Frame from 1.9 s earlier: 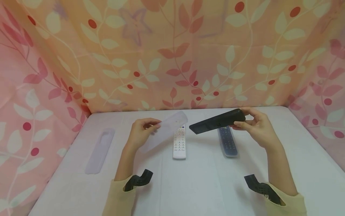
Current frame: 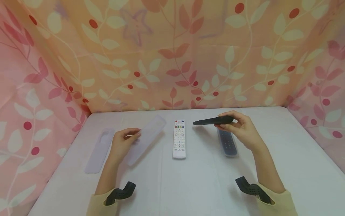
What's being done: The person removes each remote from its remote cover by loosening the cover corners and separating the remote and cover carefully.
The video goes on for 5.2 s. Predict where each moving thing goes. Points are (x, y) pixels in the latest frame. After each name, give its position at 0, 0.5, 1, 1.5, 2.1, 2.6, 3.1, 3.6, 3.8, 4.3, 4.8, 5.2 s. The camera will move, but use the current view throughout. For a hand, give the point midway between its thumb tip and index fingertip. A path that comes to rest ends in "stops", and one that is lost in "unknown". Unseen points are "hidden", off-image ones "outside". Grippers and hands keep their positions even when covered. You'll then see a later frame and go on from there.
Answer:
long translucent remote cover: (146, 140) (142, 141) (138, 143) (135, 145) (133, 146) (127, 146) (125, 147) (124, 149) stops
black remote with white buttons: (213, 121) (211, 123) (209, 124) (208, 128) (206, 130) (205, 130) (205, 131) (205, 133) (204, 135) (202, 136) (202, 138) (202, 139)
left hand: (139, 133) (135, 133) (131, 136) (129, 138) (127, 139) (121, 140) (118, 141) (116, 143) (115, 144) stops
right hand: (219, 122) (220, 119) (216, 124) (213, 127) (212, 130) (212, 133) (213, 136) (214, 141) (213, 144) (210, 148) (209, 151) (209, 152)

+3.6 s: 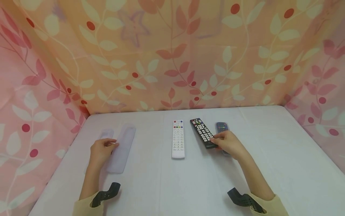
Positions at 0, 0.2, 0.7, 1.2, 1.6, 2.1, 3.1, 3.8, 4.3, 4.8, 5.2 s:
left hand: (115, 144) (114, 145) (113, 147) (113, 147) (112, 145) (112, 143) (119, 136) (130, 134) (136, 132) (144, 129) (153, 128)
right hand: (212, 140) (211, 143) (208, 147) (207, 150) (208, 152) (208, 150) (208, 145) (210, 142) (213, 138) (217, 134) (220, 133)

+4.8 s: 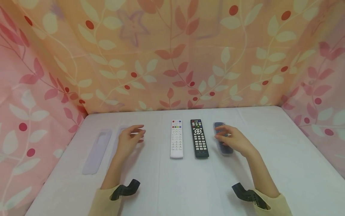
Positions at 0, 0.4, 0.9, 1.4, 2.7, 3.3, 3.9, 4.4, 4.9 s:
left hand: (143, 129) (151, 128) (162, 126) (172, 126) (198, 128) (213, 129) (221, 132) (220, 134) (220, 137)
right hand: (215, 134) (218, 132) (222, 131) (226, 129) (230, 128) (231, 129) (231, 131) (230, 133) (229, 136)

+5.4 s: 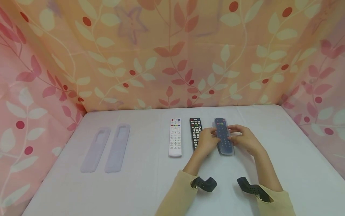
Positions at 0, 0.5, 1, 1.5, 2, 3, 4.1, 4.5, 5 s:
dark rounded remote: (224, 136) (225, 134) (225, 133) (224, 129) (225, 126) (224, 129) (220, 132) stops
rounded translucent remote cover: (224, 139) (225, 136) (225, 135) (225, 131) (224, 127) (224, 130) (219, 134) stops
left hand: (219, 135) (219, 131) (219, 129) (219, 126) (220, 126) (220, 124) (216, 125) stops
right hand: (229, 134) (230, 129) (231, 127) (231, 123) (232, 123) (229, 126) (225, 126) (227, 125) (229, 123)

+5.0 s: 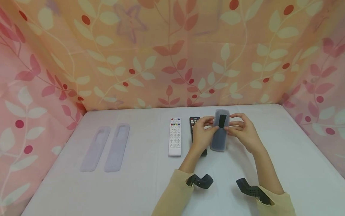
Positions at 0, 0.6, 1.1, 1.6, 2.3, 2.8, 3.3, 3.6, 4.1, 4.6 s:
left hand: (217, 122) (219, 121) (220, 118) stops

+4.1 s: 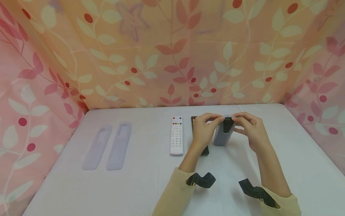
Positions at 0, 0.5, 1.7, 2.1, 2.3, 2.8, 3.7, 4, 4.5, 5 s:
left hand: (223, 117) (222, 116) (221, 117) (222, 118) (222, 118) (222, 119) (219, 119) (218, 125) (221, 129) (221, 131)
right hand: (233, 118) (232, 119) (233, 119) (234, 118) (234, 118) (234, 117) (233, 119) (231, 122) (229, 130) (227, 132)

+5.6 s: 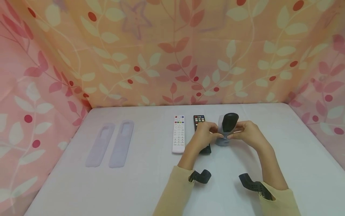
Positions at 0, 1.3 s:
right hand: (228, 133) (233, 122)

